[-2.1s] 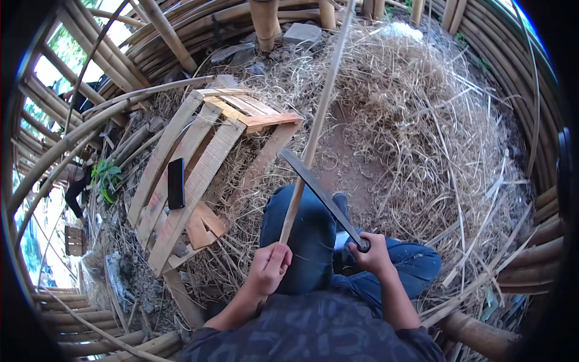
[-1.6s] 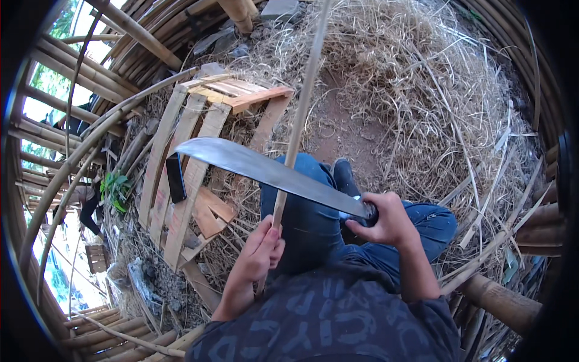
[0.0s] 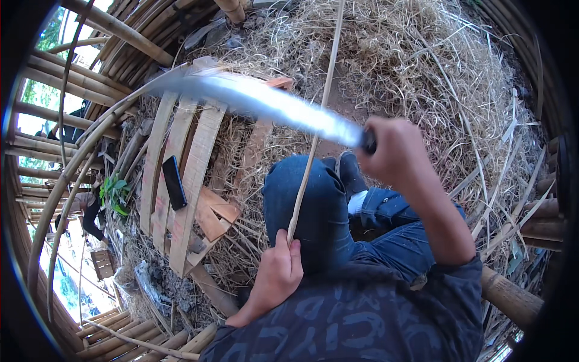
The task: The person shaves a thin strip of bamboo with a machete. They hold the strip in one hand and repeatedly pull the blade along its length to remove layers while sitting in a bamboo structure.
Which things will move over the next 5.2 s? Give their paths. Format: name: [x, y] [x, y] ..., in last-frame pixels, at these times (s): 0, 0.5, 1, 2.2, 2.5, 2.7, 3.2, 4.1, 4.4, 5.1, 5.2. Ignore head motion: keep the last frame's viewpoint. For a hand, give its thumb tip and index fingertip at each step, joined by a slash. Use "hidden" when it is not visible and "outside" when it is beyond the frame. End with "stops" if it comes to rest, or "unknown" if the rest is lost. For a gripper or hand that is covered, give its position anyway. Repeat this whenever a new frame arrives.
machete with a black handle: [270, 102] [262, 181] [285, 43] [282, 140] outside [406, 77] [403, 171] [423, 167] [377, 159] [311, 44] [336, 7]
thin bamboo strip: [320, 127] [313, 137] [336, 98] [324, 78] [335, 92] [311, 98] [307, 113] [327, 117] [326, 117] [313, 117] [320, 105]
left hand: [298, 240]/[291, 242] [295, 242]/[291, 243] [300, 239]/[294, 242] [289, 237]/[289, 237] [291, 235]/[290, 236] [287, 232]/[283, 239] [284, 224]/[285, 237] [284, 232]/[282, 244] [295, 230]/[291, 240] stops
right hand: [362, 146]/[371, 141] [347, 167]/[355, 152] [364, 102]/[373, 100] [367, 112]/[373, 103] [407, 28]/[416, 36] [408, 135]/[414, 142] [383, 205]/[388, 210] [397, 191]/[400, 192] [359, 186]/[373, 182] [358, 87]/[383, 94] [383, 58]/[402, 70]

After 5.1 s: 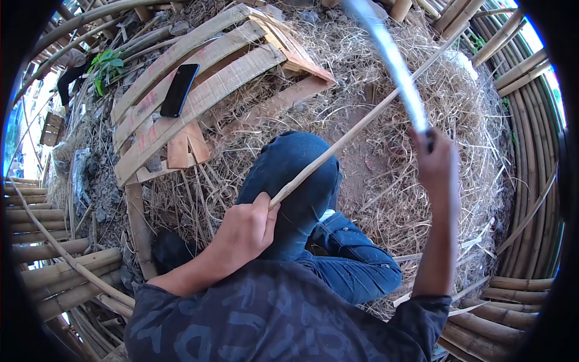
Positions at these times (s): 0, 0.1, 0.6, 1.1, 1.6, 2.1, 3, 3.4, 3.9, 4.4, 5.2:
machete with a black handle: [400, 72] [436, 66] [279, 130] [299, 92] [356, 58] [288, 104] [384, 33] [296, 104] [448, 107] [350, 207] [315, 118]
thin bamboo strip: [364, 123] [376, 119] [359, 123] [368, 113] [368, 116] [365, 111] [370, 112] [356, 114] [373, 97] [374, 97] [366, 119]
left hand: [276, 206]/[266, 213] [280, 203]/[270, 210] [276, 206]/[265, 211] [275, 205]/[265, 214] [274, 209]/[263, 214] [273, 206]/[262, 212] [273, 204]/[264, 213] [269, 206]/[259, 212] [275, 205]/[264, 213] [272, 202]/[261, 212] [246, 226]/[239, 229]
right hand: [409, 129]/[417, 147] [439, 125]/[441, 142] [328, 177]/[367, 175] [341, 162]/[365, 173] [390, 120]/[408, 144] [343, 157]/[376, 161] [409, 94]/[425, 123] [352, 145]/[386, 144] [444, 138]/[432, 159] [334, 227]/[331, 236] [358, 182]/[381, 186]

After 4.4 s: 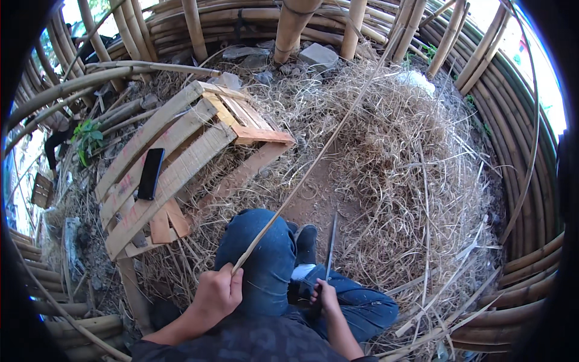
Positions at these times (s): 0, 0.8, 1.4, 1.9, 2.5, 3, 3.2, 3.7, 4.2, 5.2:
machete with a black handle: [329, 257] [261, 196] [353, 228] [378, 252] [266, 195] [358, 99] [355, 140] [392, 300] [368, 263] [391, 292]
thin bamboo strip: [318, 157] [318, 178] [327, 164] [275, 207] [298, 203] [305, 192] [298, 190] [288, 246] [302, 233] [296, 259]
left hand: [241, 272]/[234, 281] [226, 293]/[221, 296] [229, 290]/[224, 297] [217, 292]/[214, 295] [216, 286]/[212, 285] [215, 285]/[210, 284] [213, 288]/[207, 288] [236, 287]/[223, 291] [268, 310]/[271, 272] outside
right hand: [318, 279]/[316, 288] [311, 245]/[338, 241] [349, 251]/[340, 263] [357, 278]/[354, 285] [340, 227]/[351, 221] [370, 175]/[372, 182] [359, 208]/[362, 212] [385, 293]/[383, 301] [342, 288]/[342, 294] [376, 305]/[373, 313]

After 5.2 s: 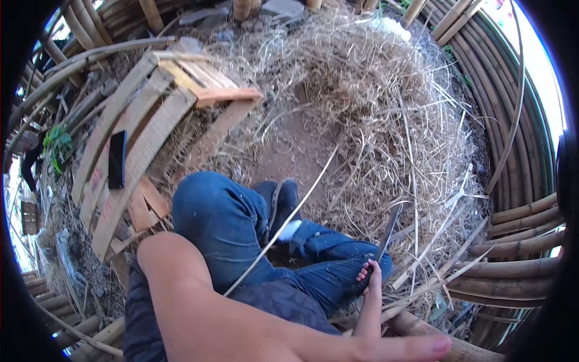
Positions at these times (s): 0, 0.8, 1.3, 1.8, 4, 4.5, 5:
machete with a black handle: [384, 244] [388, 244] [391, 231] [394, 221] [383, 168] [226, 166] [263, 130]
thin bamboo strip: [284, 226] [284, 226] [284, 226] [284, 226] [259, 191] [257, 200] [262, 193]
right hand: [370, 259]/[367, 267] [374, 258]/[372, 266] [375, 254]/[371, 262] [375, 257]/[371, 264] [334, 230]/[338, 235] [288, 220]/[298, 206] [319, 189]/[328, 180]

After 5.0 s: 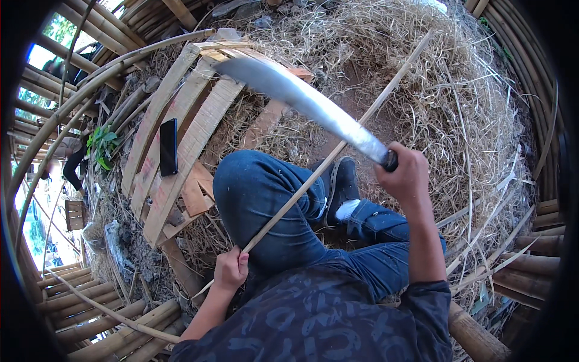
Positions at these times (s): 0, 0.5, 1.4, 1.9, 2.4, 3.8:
machete with a black handle: [317, 107] [285, 129] [390, 33] [292, 130] [324, 82] [314, 74]
thin bamboo strip: [319, 171] [324, 164] [324, 147] [329, 148] [335, 142] [329, 146]
right hand: [378, 165]/[386, 155] [367, 165]/[377, 155] [414, 105]/[416, 108] [376, 158]/[388, 152] [390, 142]/[402, 142] [396, 117]/[405, 115]

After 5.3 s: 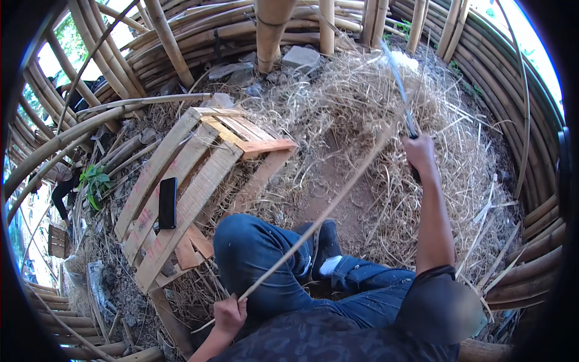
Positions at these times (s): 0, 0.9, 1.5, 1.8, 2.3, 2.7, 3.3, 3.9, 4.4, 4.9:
machete with a black handle: [404, 101] [412, 187] [288, 198] [325, 115] [285, 170] [351, 78] [348, 62] [325, 179] [406, 215] [405, 244]
thin bamboo strip: [322, 217] [308, 234] [325, 226] [321, 217] [323, 214] [303, 188] [293, 179] [333, 200] [335, 207] [297, 196]
left hand: [244, 298]/[237, 303] [253, 303]/[247, 313] [270, 307]/[266, 316] [266, 307]/[261, 316] [265, 305]/[259, 315] [258, 301]/[253, 312] [256, 298]/[254, 309] [253, 299]/[248, 305] [252, 298]/[245, 308] [243, 287]/[240, 305]
right hand: [406, 139]/[408, 148] [377, 247]/[380, 255] [357, 219]/[362, 213] [377, 163]/[382, 163] [351, 192]/[357, 186] [393, 128]/[398, 129] [386, 115]/[390, 113] [387, 205]/[392, 201] [388, 254]/[387, 260] [382, 263]/[381, 268]

